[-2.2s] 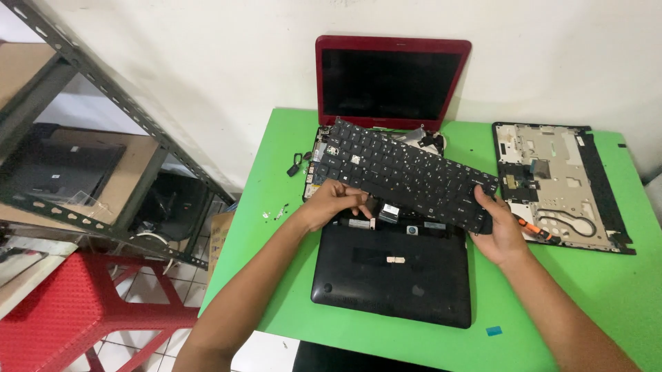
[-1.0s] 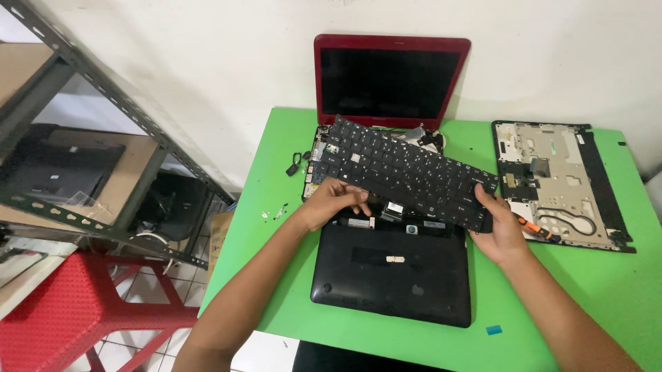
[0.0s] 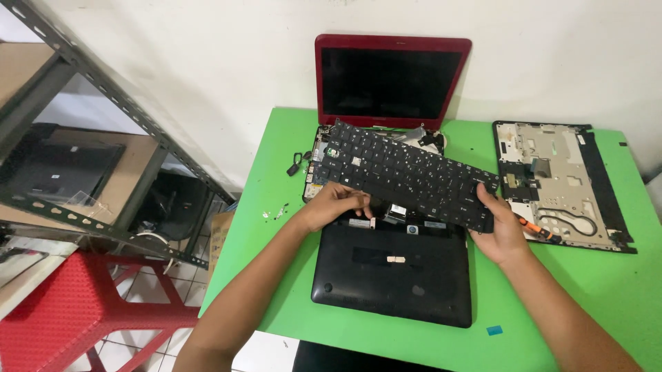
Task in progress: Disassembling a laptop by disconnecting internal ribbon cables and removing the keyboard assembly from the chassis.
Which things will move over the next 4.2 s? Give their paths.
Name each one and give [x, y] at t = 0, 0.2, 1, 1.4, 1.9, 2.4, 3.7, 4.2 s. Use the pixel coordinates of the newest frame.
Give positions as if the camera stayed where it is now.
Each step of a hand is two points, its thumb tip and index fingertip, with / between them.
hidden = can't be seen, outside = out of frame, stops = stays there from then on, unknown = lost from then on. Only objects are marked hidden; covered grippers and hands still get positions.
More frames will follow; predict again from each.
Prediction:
left hand: [368, 202]/[375, 199] [368, 202]/[376, 195] [369, 208]/[371, 201] [368, 199]/[375, 197] [368, 198]/[372, 208] [366, 199]/[370, 199] [356, 204]/[360, 192] [320, 151]/[355, 156]

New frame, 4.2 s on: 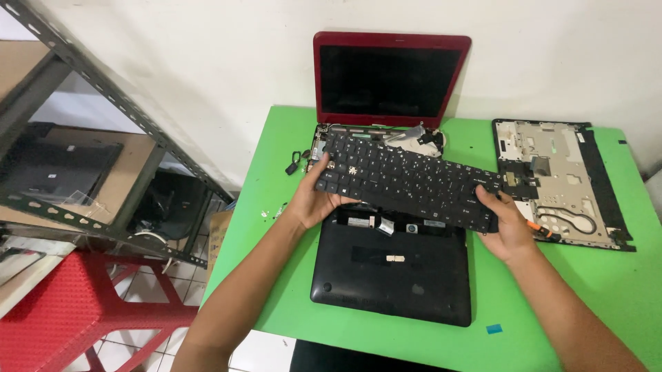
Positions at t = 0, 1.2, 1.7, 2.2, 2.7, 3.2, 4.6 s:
black laptop keyboard: [409, 183] [409, 188] [421, 187] [418, 184] [418, 189] [408, 198] [419, 193]
left hand: [319, 150]/[355, 155] [336, 184]/[350, 185] [358, 207]/[368, 180] [339, 173]/[366, 171] [347, 172]/[353, 180] [322, 205]/[363, 193] [343, 175]/[347, 164]
right hand: [478, 189]/[472, 188] [484, 189]/[480, 188] [485, 184]/[484, 188] [496, 187]/[492, 174] [500, 191]/[474, 180] [485, 197]/[477, 192] [496, 191]/[475, 182]

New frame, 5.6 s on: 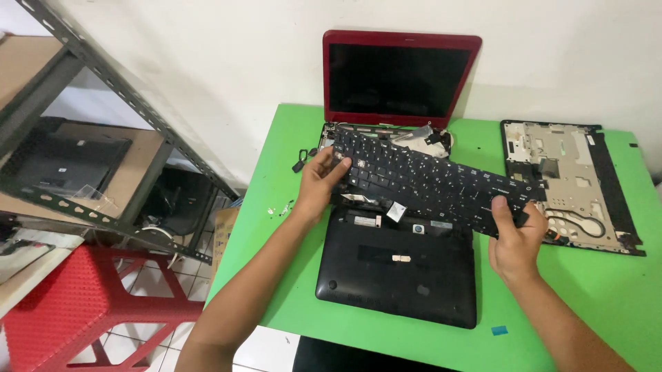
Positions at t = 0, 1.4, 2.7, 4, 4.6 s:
left hand: [349, 161]/[343, 164] [353, 166]/[352, 170] [361, 174]/[365, 160] [371, 187]/[373, 158] [370, 181]/[357, 157]
right hand: [499, 199]/[502, 219] [502, 193]/[500, 195] [503, 189]/[502, 187] [493, 187]/[491, 192] [500, 203]/[502, 211]

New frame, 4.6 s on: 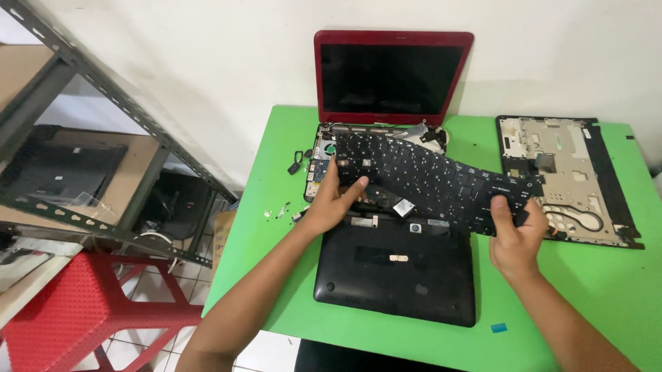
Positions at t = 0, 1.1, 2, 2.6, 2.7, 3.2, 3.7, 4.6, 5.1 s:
black laptop keyboard: [432, 183] [423, 198] [429, 179] [426, 187] [427, 187] [423, 199] [420, 203] [424, 180] [416, 189]
left hand: [365, 180]/[352, 157] [365, 197]/[362, 157] [362, 180]/[359, 164] [361, 176]/[351, 158] [360, 175]/[354, 161] [352, 180]/[349, 169] [342, 192]/[348, 170] [357, 176]/[337, 151] [353, 187]/[341, 168]
right hand: [497, 199]/[499, 207] [480, 192]/[473, 197] [490, 189]/[488, 194] [488, 201]/[481, 201] [493, 199]/[482, 198] [493, 200]/[476, 204] [478, 201]/[469, 206] [492, 193]/[491, 201] [480, 188]/[466, 194]

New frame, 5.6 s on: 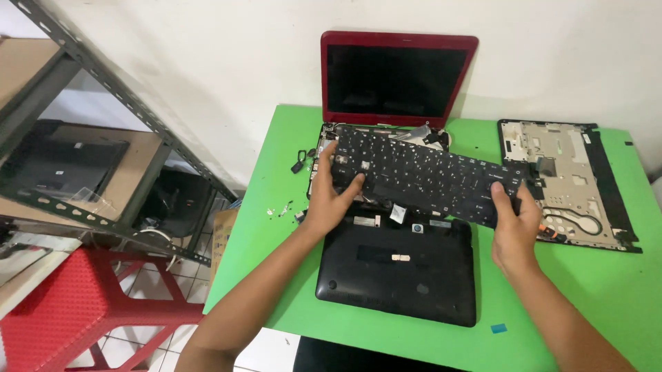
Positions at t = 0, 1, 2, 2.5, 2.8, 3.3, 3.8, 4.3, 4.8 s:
black laptop keyboard: [426, 178] [417, 191] [413, 203] [412, 213] [409, 219] [387, 255] [394, 252] stops
small black cloth: hidden [494, 214] [501, 210] [510, 198] [506, 200] [486, 230] [486, 217] [444, 233] [442, 254]
left hand: [361, 177]/[338, 141] [356, 186]/[365, 174] [348, 206]/[373, 183] [308, 144]/[355, 160] [349, 173]/[368, 172] [381, 222]/[379, 216] [412, 284]/[424, 235] [410, 287]/[422, 234] [411, 288]/[419, 231]
right hand: [493, 180]/[492, 180] [492, 181]/[485, 184] [488, 187]/[480, 194] [491, 184]/[487, 187] [487, 186]/[481, 189] [464, 225]/[467, 231] [478, 216]/[470, 187] [448, 221]/[424, 217] [420, 279]/[432, 224]

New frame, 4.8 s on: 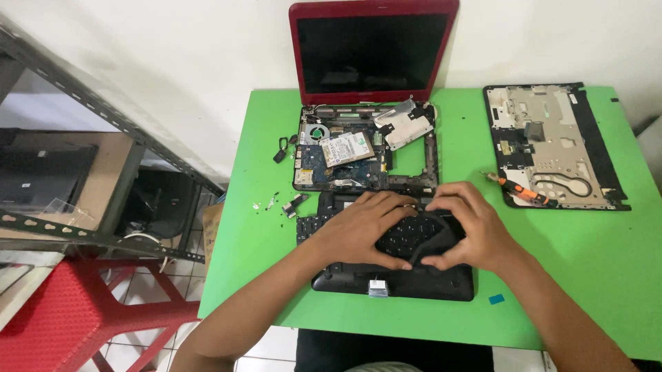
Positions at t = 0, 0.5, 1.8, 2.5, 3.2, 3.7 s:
black laptop keyboard: [387, 238] [385, 237] [375, 235] [373, 236] [378, 240] [388, 248]
small black cloth: [439, 236] [432, 220] [400, 223] [417, 237] [425, 228] [473, 186]
left hand: [410, 274]/[414, 214] [409, 272]/[413, 214] [402, 263]/[406, 192] [401, 264]/[407, 204] [388, 227]/[402, 209] [412, 285]/[420, 229]
right hand: [418, 262]/[426, 205] [424, 210]/[424, 202] [394, 235]/[396, 230] [404, 232]/[402, 225] [416, 228]/[401, 227] [458, 184]/[465, 171]

